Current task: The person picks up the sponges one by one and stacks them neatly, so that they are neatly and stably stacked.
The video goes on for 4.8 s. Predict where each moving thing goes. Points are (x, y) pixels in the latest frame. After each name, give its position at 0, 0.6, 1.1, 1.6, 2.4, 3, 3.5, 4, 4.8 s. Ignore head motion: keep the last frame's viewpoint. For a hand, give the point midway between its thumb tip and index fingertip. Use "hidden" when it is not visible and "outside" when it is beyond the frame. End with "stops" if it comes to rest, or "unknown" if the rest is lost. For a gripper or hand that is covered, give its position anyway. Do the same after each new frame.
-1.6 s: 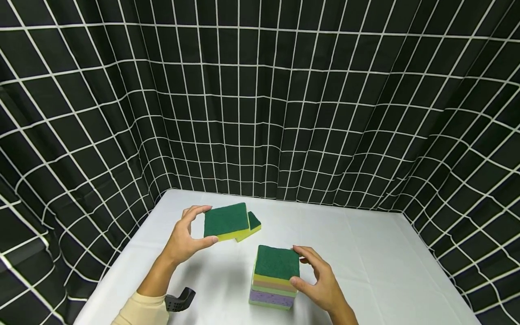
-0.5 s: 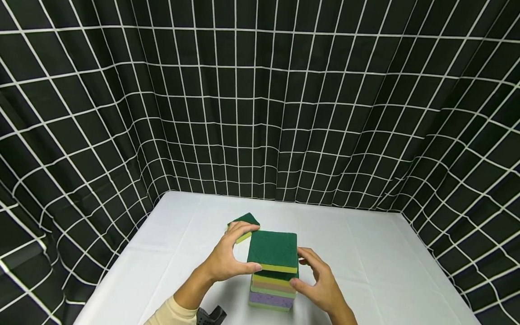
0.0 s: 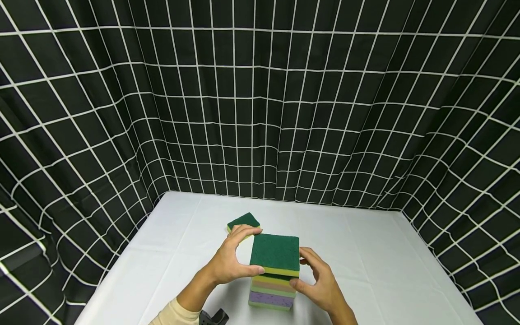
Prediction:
left hand: (269, 250) (271, 253) (271, 255) (272, 254) (253, 233) (232, 222) (233, 224) (238, 229) (235, 231)

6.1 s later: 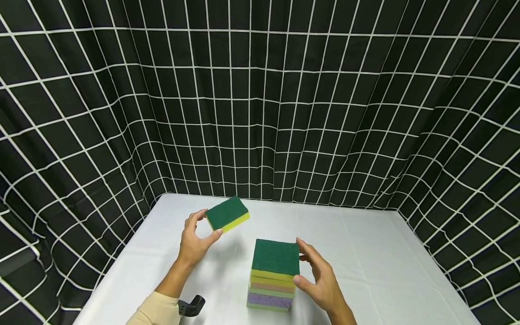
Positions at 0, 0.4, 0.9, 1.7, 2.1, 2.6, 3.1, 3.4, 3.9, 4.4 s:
green and yellow sponge: (227, 215) (230, 212) (236, 213) (254, 222) (268, 233) (275, 243) (277, 249) stops
left hand: (219, 221) (220, 218) (223, 218) (240, 224) (254, 232) (262, 239) (265, 243) stops

